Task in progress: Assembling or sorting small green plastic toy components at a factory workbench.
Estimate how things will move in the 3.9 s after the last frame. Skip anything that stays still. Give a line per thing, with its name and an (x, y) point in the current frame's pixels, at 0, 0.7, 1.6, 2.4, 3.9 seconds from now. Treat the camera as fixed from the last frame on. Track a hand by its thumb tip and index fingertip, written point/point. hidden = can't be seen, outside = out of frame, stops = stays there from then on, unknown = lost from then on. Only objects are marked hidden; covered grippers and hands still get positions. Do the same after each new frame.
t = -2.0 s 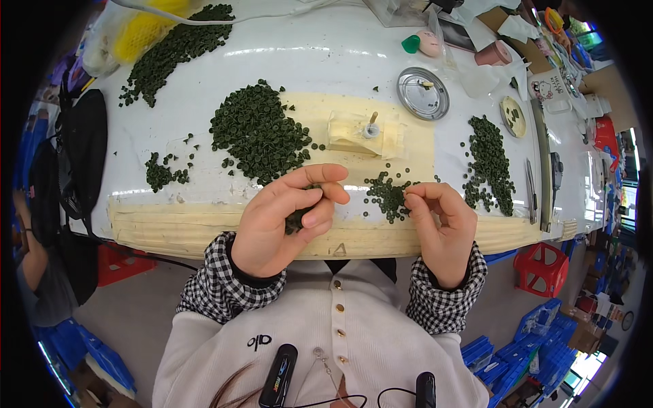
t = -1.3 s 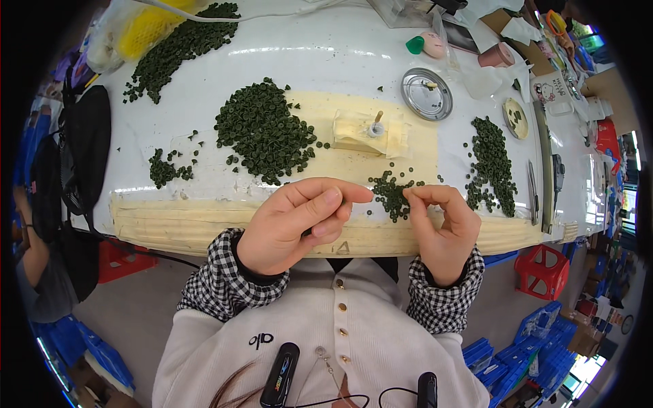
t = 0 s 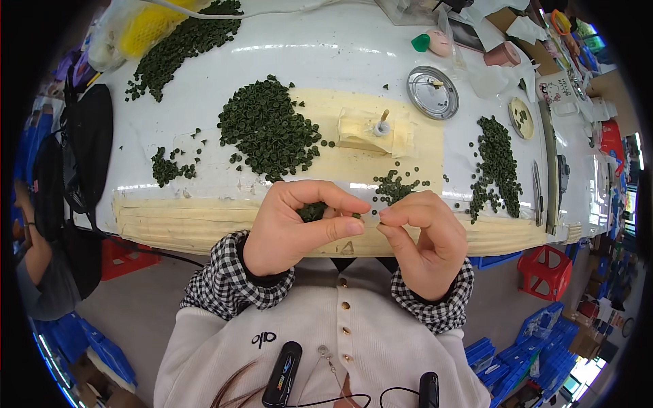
handful of small green plastic cones: (311, 212) (319, 214) (312, 206) (315, 217) (275, 182)
small green plastic cone: (356, 216) (369, 222) (359, 206) (369, 213) hidden
left hand: (357, 228)/(363, 210) (362, 235)/(364, 219) (349, 211)/(357, 209) (357, 220)/(366, 211) (266, 143)/(297, 155)
right hand: (384, 223)/(388, 216) (374, 220)/(382, 211) (372, 219)/(369, 211) (377, 219)/(380, 207) (413, 241)/(416, 232)

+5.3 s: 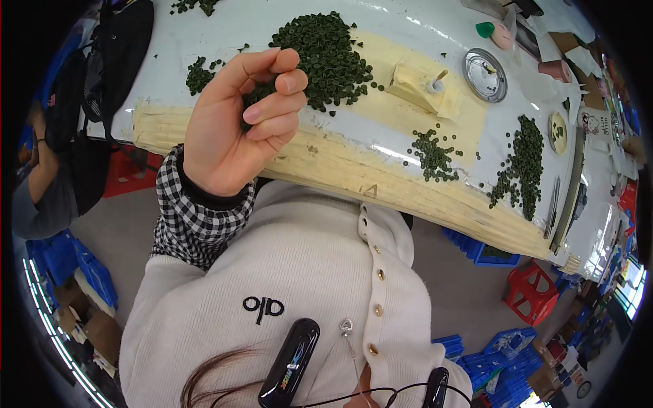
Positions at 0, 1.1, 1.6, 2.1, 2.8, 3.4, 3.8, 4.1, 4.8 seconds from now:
handful of small green plastic cones: (256, 97) hidden hidden hidden (352, 125) (343, 121) (336, 126) (344, 133) (352, 138)
left hand: (265, 56)/(282, 65) (327, 87)/(356, 83) (346, 95)/(366, 102) (359, 98)/(379, 105) (376, 128)/(393, 127) (365, 123)/(379, 119) (361, 132)/(375, 127) (378, 143)/(389, 131) (391, 155)/(400, 148)

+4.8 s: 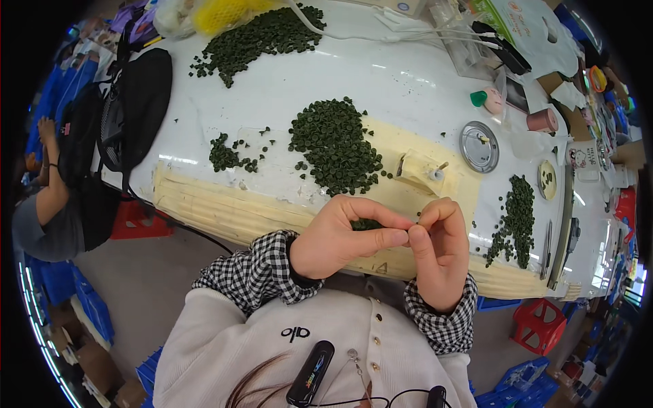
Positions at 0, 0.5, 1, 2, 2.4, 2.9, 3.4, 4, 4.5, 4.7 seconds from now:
handful of small green plastic cones: (365, 224) (362, 222) (359, 222) (354, 225) (326, 199) (343, 205) (359, 211) (370, 220) stops
left hand: (399, 238)/(406, 230) (393, 227)/(406, 228) (392, 229)/(399, 232) (390, 230)/(396, 226) (333, 171)/(355, 176) (348, 182)/(370, 183) (383, 213)/(401, 203) (398, 229)/(410, 215) stops
right hand: (411, 229)/(421, 225) (404, 239)/(412, 227) (405, 237)/(413, 223) (407, 235)/(408, 218) (470, 229)/(470, 219) (437, 239)/(442, 235) (454, 233)/(459, 231) (441, 242)/(444, 230) (425, 242)/(431, 235) (420, 240)/(427, 234)

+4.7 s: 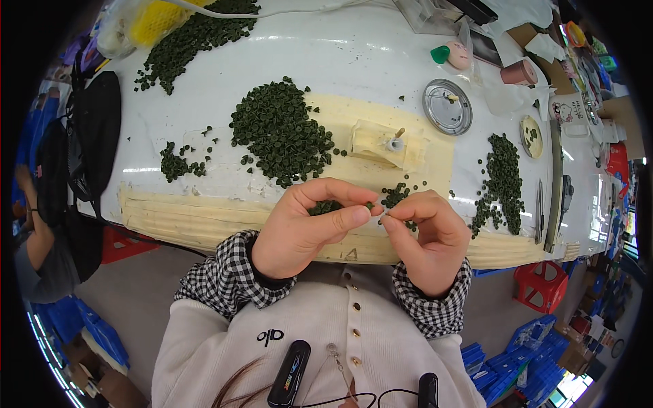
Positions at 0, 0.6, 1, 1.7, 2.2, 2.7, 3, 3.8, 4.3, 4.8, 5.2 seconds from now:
handful of small green plastic cones: (324, 207) (321, 205) (324, 206) (318, 208) (320, 211) (318, 210) (322, 208) (322, 210) (320, 210) (321, 215) (305, 199)
small green plastic cone: (369, 206) (368, 201) (372, 205) (370, 208) (372, 211) (373, 210) (375, 213) (372, 210) (373, 207) (372, 210) (354, 188)
left hand: (361, 214)/(374, 200) (360, 209)/(367, 195) (362, 213)/(371, 199) (363, 219)/(369, 204) (362, 218)/(373, 207) (358, 218)/(367, 207) (365, 218)/(366, 208) (360, 213)/(372, 207) (358, 213)/(364, 209) (360, 216)/(366, 208) (335, 190)/(346, 193)
right hand: (388, 220)/(394, 214) (386, 213)/(393, 202) (388, 213)/(398, 205) (387, 219)/(385, 206) (383, 220)/(384, 207) (381, 216)/(387, 208) (382, 219)/(388, 209) (391, 218)/(397, 209) (382, 216)/(387, 207) (381, 217)/(384, 206) (383, 214)/(385, 201)

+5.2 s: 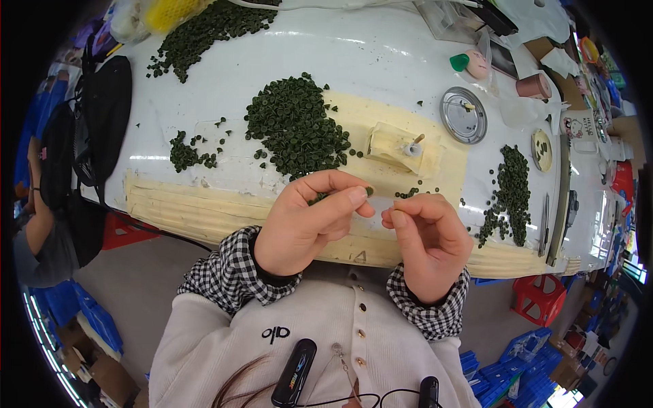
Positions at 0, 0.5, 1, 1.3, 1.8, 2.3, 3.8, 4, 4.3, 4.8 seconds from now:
handful of small green plastic cones: (319, 198) (297, 198) (344, 228) (347, 205) (345, 208) hidden (343, 220) stops
left hand: (350, 191)/(361, 194) (305, 156)/(328, 154) (368, 186)/(398, 199) (373, 205)/(391, 201) (375, 204)/(392, 208) (377, 204)/(383, 220) (385, 227)/(388, 226) (388, 230)/(392, 229) (383, 227)/(388, 227) (381, 230)/(386, 226)
right hand: (396, 218)/(398, 205) (403, 217)/(407, 207) (420, 215)/(417, 206) (421, 218)/(416, 207) (410, 225)/(418, 215) (396, 225)/(404, 218) (404, 227)/(409, 218) (401, 227)/(406, 219) (400, 226)/(405, 217) (396, 229)/(400, 215)

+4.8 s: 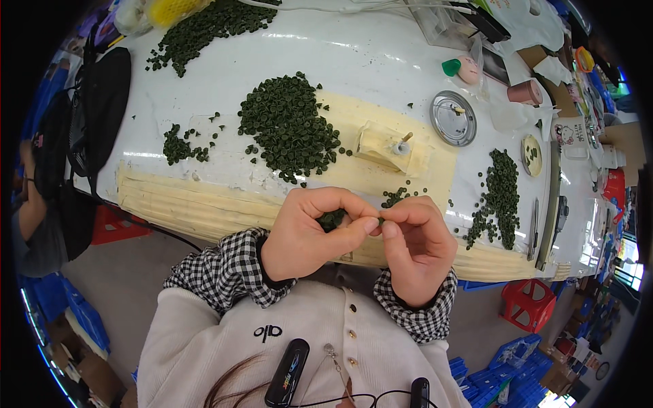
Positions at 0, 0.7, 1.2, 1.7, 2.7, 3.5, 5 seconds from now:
handful of small green plastic cones: (330, 219) (295, 198) (322, 216) (333, 229) (339, 209) (331, 215) (331, 222)
left hand: (368, 227)/(374, 224) (303, 167)/(322, 161) (337, 176)/(365, 187) (356, 196)/(379, 205) (363, 210)/(384, 208) (370, 223)/(382, 206) (369, 233)/(373, 229)
right hand: (383, 227)/(387, 213) (414, 214)/(420, 209) (416, 209)/(424, 208) (406, 226)/(407, 214) (395, 230)/(402, 219) (386, 225)/(393, 214) (389, 230)/(389, 218)

